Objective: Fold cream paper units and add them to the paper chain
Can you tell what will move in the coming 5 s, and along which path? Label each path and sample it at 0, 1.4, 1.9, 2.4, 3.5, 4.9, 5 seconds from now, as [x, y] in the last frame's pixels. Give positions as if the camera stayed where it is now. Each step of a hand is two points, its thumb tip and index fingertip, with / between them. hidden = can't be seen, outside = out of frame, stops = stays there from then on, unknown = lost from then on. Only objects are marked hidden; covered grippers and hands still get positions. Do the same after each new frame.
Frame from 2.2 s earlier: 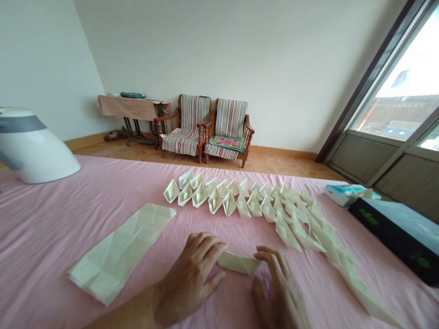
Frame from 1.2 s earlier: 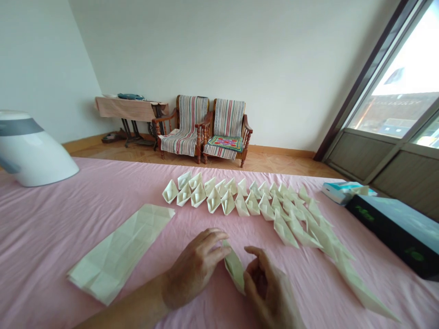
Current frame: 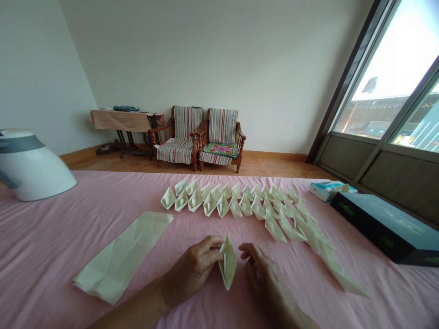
cream folded paper boat: [228, 261] [230, 269] [231, 267] [229, 265] [317, 264] [318, 256] [317, 257]
left hand: [218, 256]/[230, 264] [222, 258]/[224, 271] [221, 261]/[224, 270] [218, 264]/[221, 269] [209, 250]/[222, 244] [211, 251]/[222, 251] [211, 251]/[223, 252]
right hand: [253, 266]/[241, 253] [241, 265]/[234, 275] [245, 264]/[236, 259] unknown

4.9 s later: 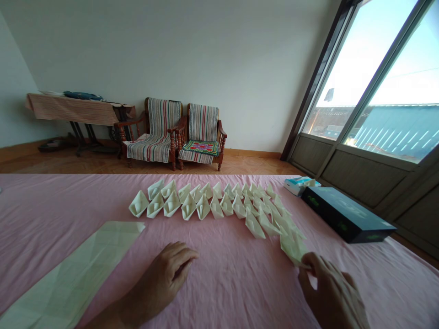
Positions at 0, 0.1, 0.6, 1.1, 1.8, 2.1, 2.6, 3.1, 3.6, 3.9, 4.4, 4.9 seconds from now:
creased cream paper sheet: [74, 276] [74, 276] [74, 276] [74, 276] [74, 276] [74, 276] [74, 276] [74, 276] [32, 304] [79, 292] [85, 286] [150, 269]
left hand: [190, 260]/[202, 259] [190, 260]/[202, 260] [190, 260]/[202, 260] [190, 259]/[201, 258] [189, 258]/[199, 258] [189, 258]/[199, 259] [190, 259]/[199, 260] [182, 262]/[190, 267] [137, 245]/[135, 245] [125, 255]/[116, 245] [97, 255]/[99, 262] [172, 279]/[179, 290]
right hand: [302, 269]/[303, 270] [302, 270]/[303, 268] [304, 266]/[303, 268] [306, 267]/[303, 263] [309, 265]/[305, 269] [311, 265]/[306, 267] [321, 272]/[315, 263] [224, 258]/[218, 260] [224, 255]/[217, 263] [223, 255]/[217, 261] [223, 254]/[217, 260] [206, 286]/[186, 275]

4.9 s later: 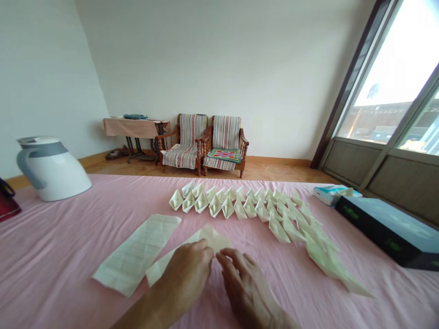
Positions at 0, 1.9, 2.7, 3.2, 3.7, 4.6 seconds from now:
creased cream paper sheet: [189, 247] [235, 255] [230, 257] [230, 260] stops
left hand: [205, 260]/[210, 270] [220, 265]/[216, 270] [212, 252]/[217, 233] [213, 256]/[222, 253] [210, 257]/[220, 252] [209, 256]/[219, 249]
right hand: [232, 271]/[216, 257] [252, 272]/[251, 283] [247, 259]/[251, 239] [246, 264]/[246, 255] [245, 263]/[245, 254] [251, 263]/[248, 251]

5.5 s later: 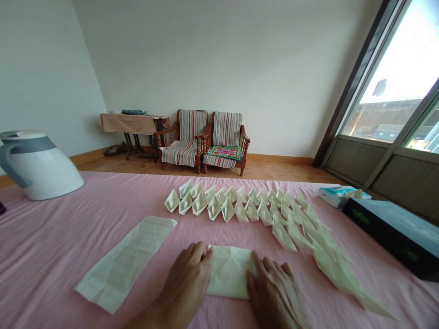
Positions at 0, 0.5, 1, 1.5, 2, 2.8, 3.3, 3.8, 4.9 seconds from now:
left hand: [205, 267]/[215, 263] [218, 269]/[226, 259] [228, 286]/[234, 263] [221, 284]/[230, 259] [209, 287]/[222, 253] [209, 299]/[219, 254] [208, 297]/[224, 260] [213, 289]/[227, 270] [231, 318]/[240, 273]
right hand: [256, 272]/[251, 256] [255, 271]/[252, 256] [262, 271]/[257, 258] [229, 316]/[223, 285] outside/[210, 290] [261, 308]/[258, 305] [241, 289]/[244, 257] stops

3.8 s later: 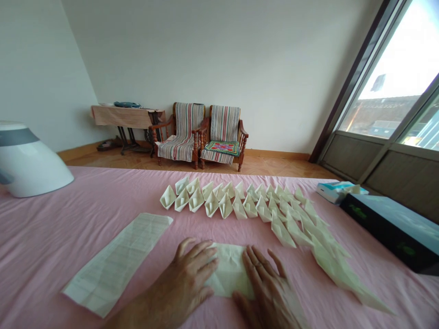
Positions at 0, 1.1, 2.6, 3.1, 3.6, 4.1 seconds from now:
left hand: [211, 288]/[226, 269] [230, 319]/[239, 272] [206, 326]/[230, 291] [211, 322]/[236, 293] [208, 298]/[219, 296] [220, 275]/[223, 279]
right hand: [240, 289]/[244, 256] [241, 287]/[246, 255] outside/[247, 293] outside/[230, 278] [254, 326]/[250, 281] [245, 290]/[236, 260]

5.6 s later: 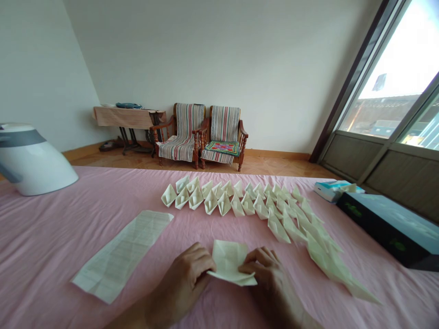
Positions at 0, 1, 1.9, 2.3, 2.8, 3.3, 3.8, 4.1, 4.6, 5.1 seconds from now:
creased cream paper sheet: [230, 262] [230, 257] [230, 259] [230, 258] [232, 254] [229, 255] [228, 257] stops
left hand: [214, 272]/[217, 282] [213, 264]/[220, 265] [215, 265]/[221, 276] [215, 266]/[223, 265] [212, 264]/[220, 261] [209, 265]/[219, 254] [209, 254]/[220, 255] [218, 257]/[222, 255] [213, 263]/[222, 257] [216, 268]/[222, 258]
right hand: [249, 271]/[239, 274] [242, 256]/[248, 231] [244, 259]/[247, 238] [251, 254]/[249, 238] [225, 290]/[221, 258] [216, 309]/[219, 265] [207, 321]/[206, 269] [211, 321]/[216, 266] [220, 320]/[227, 267] [246, 288]/[250, 261]

